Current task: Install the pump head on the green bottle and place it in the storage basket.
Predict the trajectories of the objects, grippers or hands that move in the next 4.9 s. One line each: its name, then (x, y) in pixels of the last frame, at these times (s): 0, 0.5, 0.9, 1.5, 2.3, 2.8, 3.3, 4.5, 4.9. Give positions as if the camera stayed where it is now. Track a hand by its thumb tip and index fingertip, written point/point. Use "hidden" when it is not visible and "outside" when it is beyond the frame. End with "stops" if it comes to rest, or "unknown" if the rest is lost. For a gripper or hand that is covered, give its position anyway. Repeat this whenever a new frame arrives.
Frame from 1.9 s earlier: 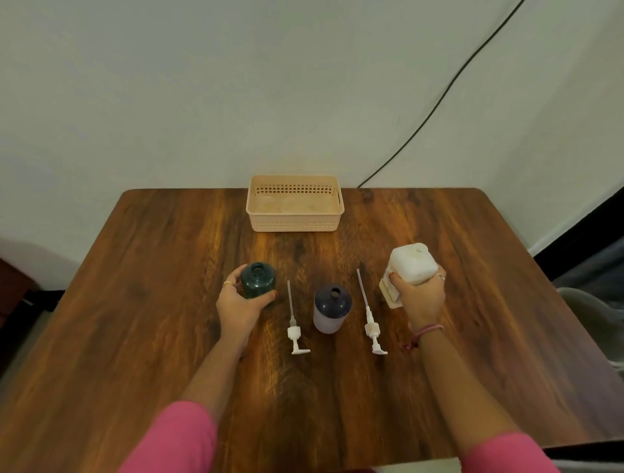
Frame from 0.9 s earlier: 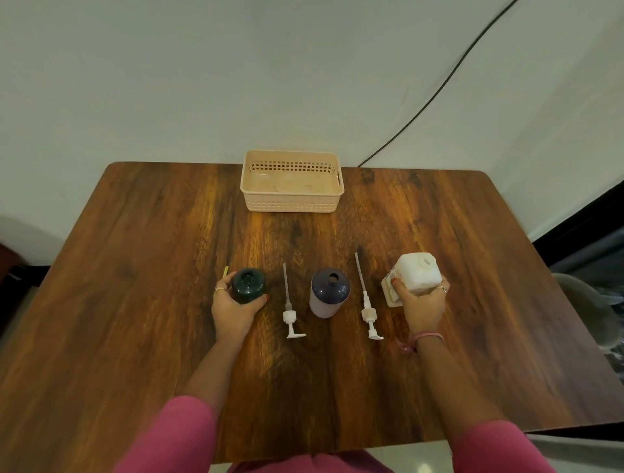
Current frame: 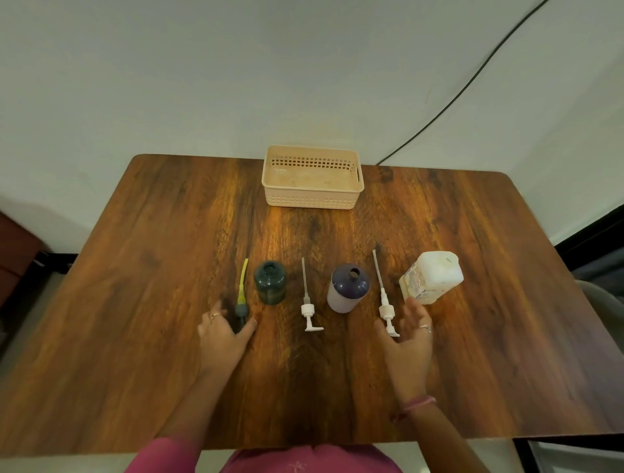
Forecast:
green bottle: (270, 282) (270, 282) (270, 282) (270, 282) (272, 240) (307, 177) (341, 130) (347, 101) (341, 107)
green pump head with yellow tube: (242, 305) (243, 310) (235, 304) (288, 224) (333, 165) (410, 39) outside (370, 14) (358, 22)
left hand: (256, 318)/(222, 306) (252, 325)/(234, 315) (239, 314)/(236, 313) (265, 311)/(242, 280) (292, 260)/(271, 231) (332, 201)/(296, 163) (367, 154)/(328, 110) (379, 122)/(330, 76) (373, 126)/(320, 87)
right hand: (371, 323)/(402, 299) (284, 324)/(274, 305) (253, 307)/(227, 291) (271, 232)/(286, 219) (316, 172)/(327, 159) (392, 41)/(398, 22) (378, 9)/outside (374, 36)/(377, 3) (362, 39)/(352, 12)

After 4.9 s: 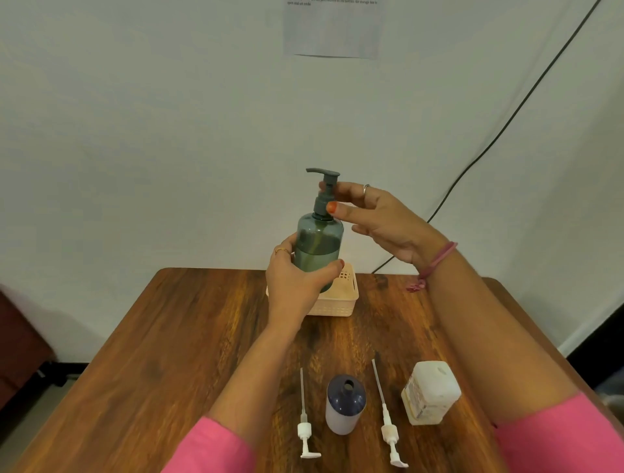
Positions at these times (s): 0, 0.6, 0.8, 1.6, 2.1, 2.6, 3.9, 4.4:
green bottle: (318, 247) (314, 251) (314, 252) (315, 255) (314, 262) (307, 264) (293, 279) (292, 283)
green pump head with yellow tube: (325, 198) (322, 201) (321, 202) (321, 208) (320, 214) (309, 219) (296, 259) (296, 266)
left hand: (342, 260)/(304, 232) (337, 263)/(302, 236) (337, 264)/(301, 238) (338, 267)/(302, 242) (336, 274)/(302, 248) (328, 276)/(302, 251) (268, 342)/(267, 332) (265, 343)/(265, 335)
right hand: (326, 210)/(321, 193) (315, 212)/(314, 196) (311, 214)/(317, 203) (315, 226)/(314, 208) (315, 229)/(312, 211) (306, 254)/(319, 223) (288, 281)/(301, 266) (288, 288)/(301, 272)

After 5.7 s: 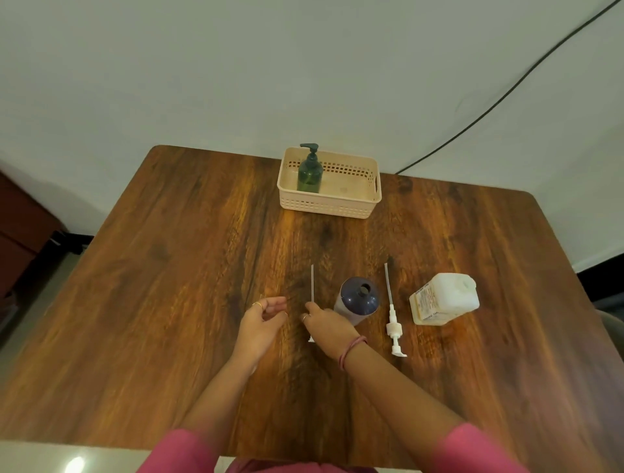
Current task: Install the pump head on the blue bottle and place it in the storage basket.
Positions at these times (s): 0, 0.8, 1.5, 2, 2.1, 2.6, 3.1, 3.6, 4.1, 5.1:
blue bottle with pale label: (357, 299) (357, 299) (357, 291) (370, 250) (372, 245) (384, 222) (383, 217) (383, 214) (379, 215) (366, 214)
white pump head with tube: (312, 304) (401, 239) (440, 208) (481, 122) (461, 127) (423, 158) (413, 156) (415, 148) (405, 157) (392, 160)
left hand: (284, 313)/(286, 300) (355, 327)/(324, 283) (378, 312)/(348, 268) (400, 268)/(357, 214) (403, 263)/(359, 207) (418, 236)/(369, 172) (417, 230)/(367, 169) (417, 225)/(367, 167) (413, 222)/(365, 166) (397, 225)/(351, 175)
right hand: (319, 323)/(306, 315) (398, 243)/(397, 226) (439, 211)/(431, 197) (479, 122)/(466, 100) (460, 131)/(443, 108) (420, 163)/(403, 146) (407, 174)/(399, 145) (392, 163)/(409, 147) (379, 181)/(396, 147) (360, 179)/(367, 165)

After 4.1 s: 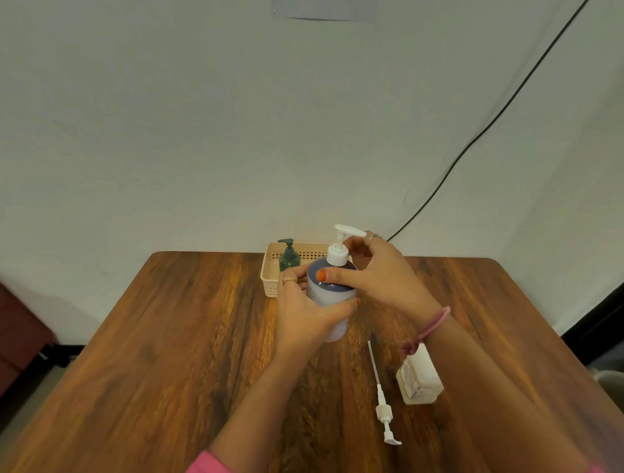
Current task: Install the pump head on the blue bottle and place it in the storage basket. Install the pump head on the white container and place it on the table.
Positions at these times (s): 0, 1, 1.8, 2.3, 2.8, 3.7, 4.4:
blue bottle with pale label: (331, 296) (321, 297) (315, 295) (328, 285) (336, 252) (325, 264) (329, 263)
white pump head with tube: (338, 251) (332, 253) (326, 254) (335, 254) (343, 227) (328, 248) (331, 248)
left hand: (359, 300)/(314, 259) (348, 303)/(307, 266) (344, 301)/(303, 266) (341, 302)/(320, 258) (314, 297)/(299, 283) (307, 322)/(304, 316) (324, 353)/(322, 341)
right hand: (320, 271)/(336, 242) (308, 270)/(319, 257) (310, 267)/(325, 252) (316, 294)/(337, 252) (325, 250)/(346, 233) (317, 265)/(334, 251) (357, 324)/(352, 314)

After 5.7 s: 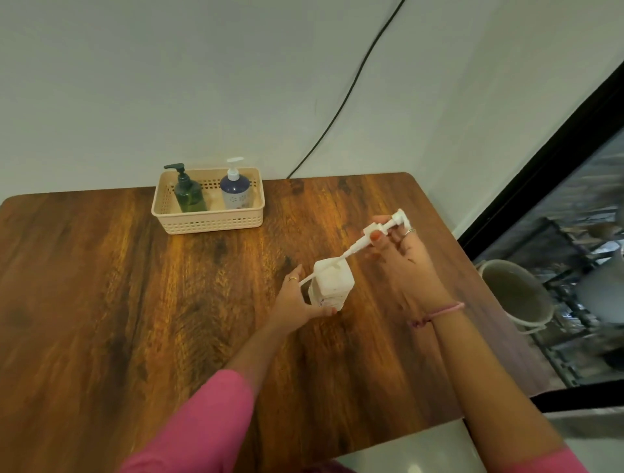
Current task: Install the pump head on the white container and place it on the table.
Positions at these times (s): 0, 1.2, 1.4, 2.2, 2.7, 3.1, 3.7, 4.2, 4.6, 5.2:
white rectangular container: (331, 284) (253, 244) (237, 234) (209, 226) (196, 225) (194, 222) (197, 223) (195, 228) stops
white pump head with long tube: (373, 233) (277, 151) (251, 149) (216, 151) (198, 150) (198, 140) (198, 143) (192, 147) stops
left hand: (338, 307)/(302, 265) (264, 253)/(239, 218) (250, 243)/(227, 205) (223, 236)/(205, 191) (211, 236)/(191, 192) (208, 230)/(187, 187) (209, 230)/(187, 189) (208, 235)/(187, 195) (211, 238)/(187, 197) (211, 234)/(182, 195)
right hand: (376, 231)/(369, 221) (272, 149)/(263, 130) (244, 151)/(234, 129) (206, 169)/(203, 147) (190, 162)/(181, 140) (192, 147)/(183, 126) (185, 154)/(185, 134) (176, 163)/(194, 140) (181, 163)/(199, 150) (178, 165)/(196, 148)

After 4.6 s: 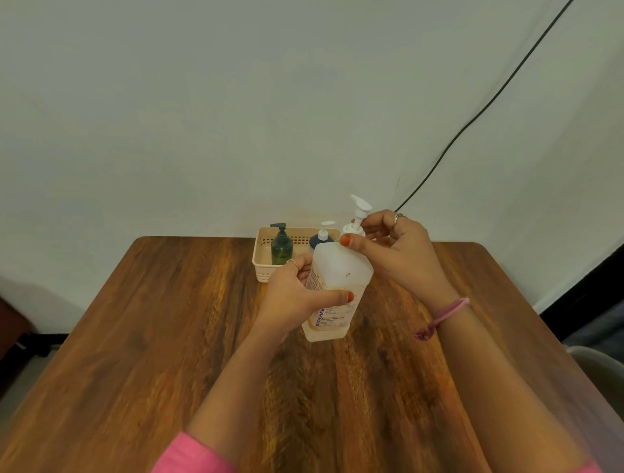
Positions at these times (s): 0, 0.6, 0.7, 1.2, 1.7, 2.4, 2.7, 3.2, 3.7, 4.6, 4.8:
white pump head with long tube: (354, 226) (350, 227) (350, 228) (348, 227) (347, 229) (346, 230) (347, 230) (347, 229) (351, 234) (360, 243) (351, 239)
right hand: (345, 238)/(356, 228) (342, 239)/(350, 225) (335, 240)/(356, 229) (341, 237)/(351, 222) (350, 234)/(344, 222) (337, 241)/(347, 222) (336, 243)/(345, 223) (337, 246)/(348, 221) (337, 247)/(342, 231) (338, 252)/(354, 233) (343, 253)/(346, 228)

